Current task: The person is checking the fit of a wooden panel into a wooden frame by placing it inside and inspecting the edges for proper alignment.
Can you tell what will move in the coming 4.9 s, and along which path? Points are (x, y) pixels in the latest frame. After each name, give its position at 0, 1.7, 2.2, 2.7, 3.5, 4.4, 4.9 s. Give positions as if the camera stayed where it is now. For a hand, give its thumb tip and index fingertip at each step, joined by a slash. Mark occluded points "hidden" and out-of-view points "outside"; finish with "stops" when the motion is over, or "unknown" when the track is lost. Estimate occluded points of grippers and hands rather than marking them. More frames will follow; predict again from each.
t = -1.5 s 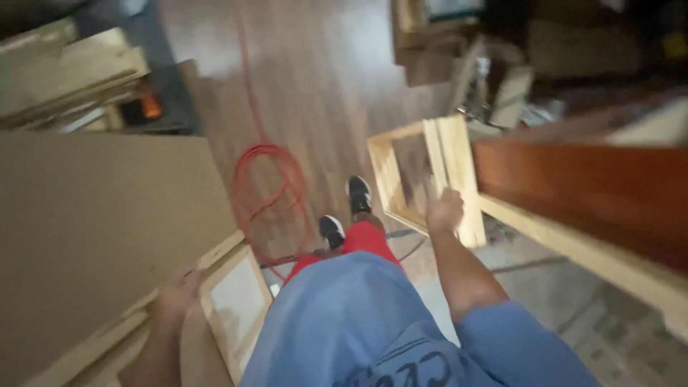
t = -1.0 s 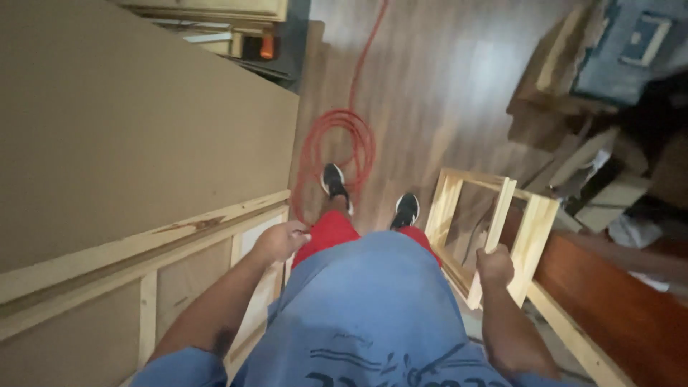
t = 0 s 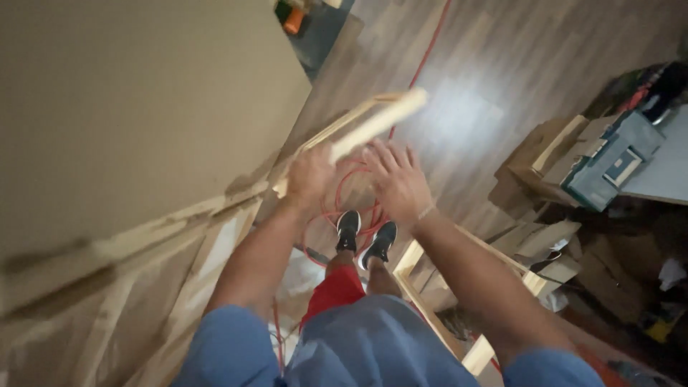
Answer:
light wooden frame: (342, 140) (309, 85) (309, 85) (309, 85) hidden hidden hidden
light wooden frame: (468, 296) (468, 296) (476, 298) (477, 360) outside outside outside
left hand: (328, 159)/(328, 155) (295, 228)/(305, 222) (314, 287)/(307, 274) (369, 260)/(372, 242) outside outside outside
right hand: (371, 186)/(366, 152) (479, 336)/(503, 335) (466, 332)/(473, 326) outside outside outside outside

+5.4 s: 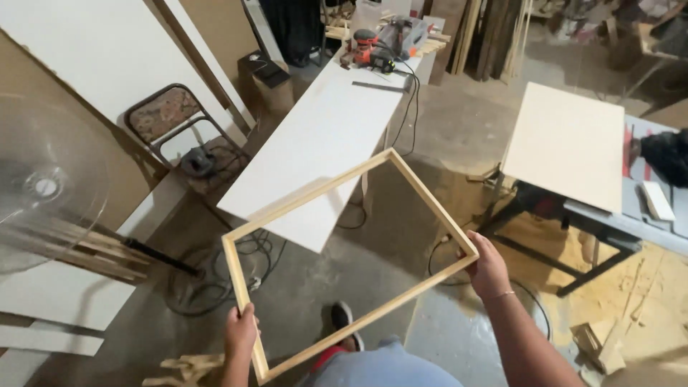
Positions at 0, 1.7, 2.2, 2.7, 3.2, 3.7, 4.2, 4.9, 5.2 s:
light wooden frame: (344, 263) (328, 143) (328, 143) (319, 155) (318, 159) (319, 167) (319, 167) (316, 158) (313, 153)
thin beige wooden panel: (566, 145) (567, 146) (577, 132) (584, 122) (474, 43) (345, 131) (321, 141) (314, 140) (314, 140)
right hand: (467, 249)/(467, 234) (548, 201)/(545, 205) (578, 182)/(565, 188) (587, 154)/(582, 157) (532, 101)/(536, 89) (385, 79)/(394, 87) (347, 83)/(348, 86) (350, 81)/(349, 85) (366, 95)/(367, 99)

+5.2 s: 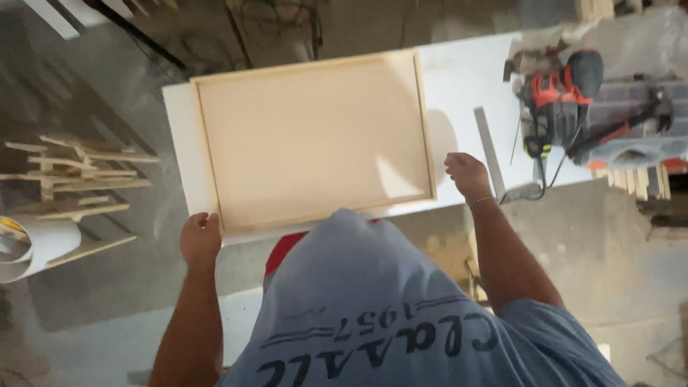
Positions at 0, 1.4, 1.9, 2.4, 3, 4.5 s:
light wooden frame: (314, 144) (329, 142) (332, 137) (331, 144) (317, 143) (326, 148)
thin beige wooden panel: (314, 144) (328, 143) (330, 138) (323, 144) (313, 142) (318, 148)
right hand: (448, 159)/(449, 157) (436, 180)/(443, 173) (432, 160)/(440, 159) (441, 167)/(448, 161) (428, 165)/(434, 163) (421, 161)/(431, 173)

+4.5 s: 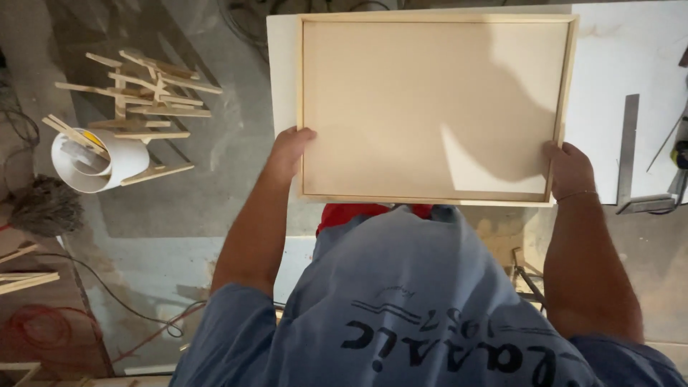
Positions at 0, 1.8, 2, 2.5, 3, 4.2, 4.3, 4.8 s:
light wooden frame: (432, 110) (429, 111) (439, 96) (466, 60) (464, 71) (446, 81) (447, 81) (453, 73)
thin beige wooden panel: (432, 110) (429, 111) (439, 96) (466, 60) (464, 71) (443, 87) (444, 86) (451, 79)
left hand: (314, 134)/(314, 135) (315, 133)/(313, 133) (313, 127)/(310, 128) (303, 99)/(301, 102) (304, 103)/(299, 110) (287, 89)/(279, 99) (289, 92)/(281, 85) (272, 59)/(260, 46)
right hand: (549, 144)/(561, 162) (553, 142)/(549, 155) (570, 130)/(567, 156) (641, 100)/(621, 125) (653, 116)/(633, 127) (609, 110)/(614, 109) (610, 111)/(616, 109) (680, 74)/outside

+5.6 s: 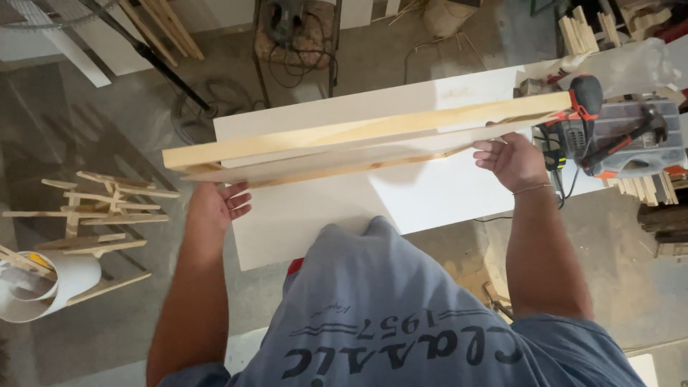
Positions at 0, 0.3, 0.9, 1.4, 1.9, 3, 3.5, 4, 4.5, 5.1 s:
light wooden frame: (360, 148) (372, 163) (355, 112) (379, 126) (369, 129) (354, 137) (361, 164) (382, 158) (357, 145) (348, 158)
thin beige wooden panel: (360, 154) (359, 141) (355, 112) (379, 126) (369, 129) (354, 137) (361, 153) (382, 158) (357, 145) (348, 158)
left hand: (216, 167)/(231, 176) (217, 177)/(233, 182) (194, 147)/(198, 124) (208, 139)/(221, 138) (214, 131)/(227, 133) (186, 124)/(215, 110) (97, 176)/(150, 170) (145, 81)/(199, 94) (223, 137)/(226, 144) (252, 172)/(246, 183)
right hand: (499, 137)/(487, 130) (500, 129)/(486, 135) (529, 117)/(518, 88) (528, 115)/(524, 122) (508, 105)/(507, 119) (516, 103)/(510, 119) (591, 115)/(583, 73) (638, 102)/(629, 42) (479, 125)/(473, 115) (456, 136)/(455, 138)

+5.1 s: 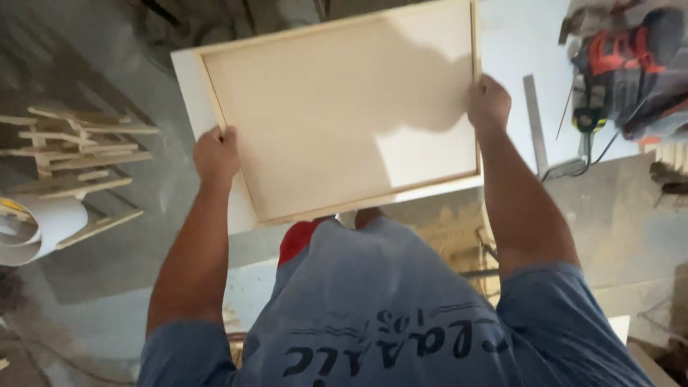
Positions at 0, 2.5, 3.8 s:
left hand: (230, 130)/(224, 141) (354, 59)/(333, 39) (238, 146)/(226, 142)
right hand: (479, 89)/(478, 91) (379, 210)/(369, 206) (494, 129)/(493, 127)

